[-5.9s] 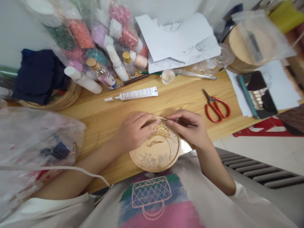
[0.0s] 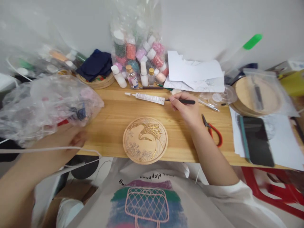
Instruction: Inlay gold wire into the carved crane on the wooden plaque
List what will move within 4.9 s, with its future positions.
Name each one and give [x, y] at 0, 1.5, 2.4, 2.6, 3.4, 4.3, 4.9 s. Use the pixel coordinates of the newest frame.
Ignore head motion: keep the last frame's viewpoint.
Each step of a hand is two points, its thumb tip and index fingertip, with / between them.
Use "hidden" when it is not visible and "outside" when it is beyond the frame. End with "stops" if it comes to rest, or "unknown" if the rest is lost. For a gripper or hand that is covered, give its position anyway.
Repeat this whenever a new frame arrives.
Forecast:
round wooden plaque with crane design: [145, 141] [142, 139] [149, 128] [150, 127] [160, 126] [162, 120] [163, 122]
black tweezers: [182, 101] [161, 120] [176, 146] [174, 148] [167, 165] [159, 155] [179, 140]
left hand: [83, 140]/[84, 141] [114, 138]/[112, 140] [138, 147]/[136, 151] [137, 144]/[136, 149] [141, 135]/[140, 138] [141, 121]/[140, 124] [138, 122]/[146, 122]
right hand: [170, 98]/[170, 101] [154, 119]/[153, 120] [171, 143]/[170, 138] [169, 144]/[167, 139] [164, 159]/[161, 155] [156, 148]/[154, 144] [163, 144]/[177, 130]

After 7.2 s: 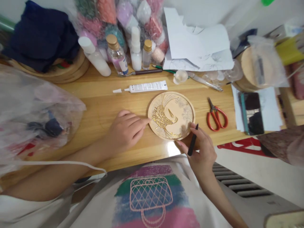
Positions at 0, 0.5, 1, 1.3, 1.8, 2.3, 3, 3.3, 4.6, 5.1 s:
black tweezers: [193, 140] [188, 132] [183, 121] [180, 121] [179, 123] [178, 123] [178, 122] [178, 122] [174, 122] [174, 122]
thin gold wire strand: hidden hidden hidden [100, 123] [100, 124] [98, 128] [97, 127] [96, 129] [95, 129] [101, 136]
left hand: [145, 123]/[150, 122] [143, 123]/[145, 124] [144, 124]/[142, 128] [143, 125]/[143, 128] [142, 125]/[143, 129] [144, 123]/[144, 129] [144, 123]/[143, 127] [144, 123]/[142, 127] [144, 124]/[144, 126] [143, 126]/[150, 123]

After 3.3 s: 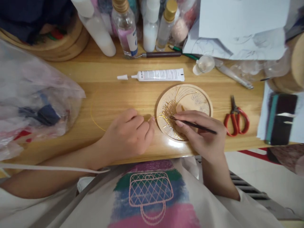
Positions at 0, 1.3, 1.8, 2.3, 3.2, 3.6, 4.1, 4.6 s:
black tweezers: [194, 125] [188, 124] [190, 125] [189, 124] [187, 123] [194, 124] [203, 120] [203, 120]
thin gold wire strand: [95, 123] [94, 124] [102, 131] [102, 130] [103, 130] [103, 130] [106, 132] [108, 133]
left hand: [151, 121]/[148, 125] [152, 122]/[151, 124] [150, 124]/[158, 120] [152, 125]/[160, 125] [150, 126]/[158, 121] [150, 126]/[158, 120] [152, 127]/[159, 121] [153, 129]/[160, 121]
right hand: [177, 123]/[173, 119] [171, 122]/[168, 120] [172, 122]/[168, 120] [172, 121]/[167, 118] [172, 121]/[167, 119] [177, 121]/[174, 116] [185, 119]/[186, 111] [186, 118]/[187, 111]

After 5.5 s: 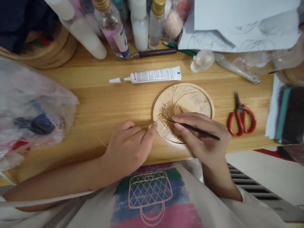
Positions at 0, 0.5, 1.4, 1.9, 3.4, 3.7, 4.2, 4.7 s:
black tweezers: [195, 129] [184, 128] [181, 128] [181, 127] [186, 123] [194, 118] [191, 130] [191, 129]
thin gold wire strand: [101, 141] [101, 142] [100, 141] [94, 138] [97, 137] stops
right hand: [176, 125]/[172, 122] [171, 125]/[165, 123] [171, 125]/[164, 124] [171, 126]/[164, 123] [176, 124]/[167, 121] [178, 119]/[173, 118] [174, 131]/[168, 127] [175, 130]/[169, 126]

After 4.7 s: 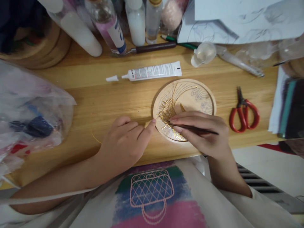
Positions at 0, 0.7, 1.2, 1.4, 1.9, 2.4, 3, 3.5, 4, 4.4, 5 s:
black tweezers: [194, 128] [193, 127] [243, 107] [225, 104] [223, 103] stops
red-handled scissors: [244, 111] [244, 111] [244, 111] [244, 111] [246, 112] hidden [232, 105] hidden hidden hidden hidden
right hand: [176, 128]/[170, 124] [176, 127]/[169, 123] [218, 104]/[215, 95] [232, 106]/[217, 97] [236, 120]/[248, 111] [239, 118]/[272, 100] [218, 111]/[228, 99] [255, 106]/[293, 105] [287, 83]/[285, 92] [266, 93]/[282, 95] [252, 115]/[253, 123]

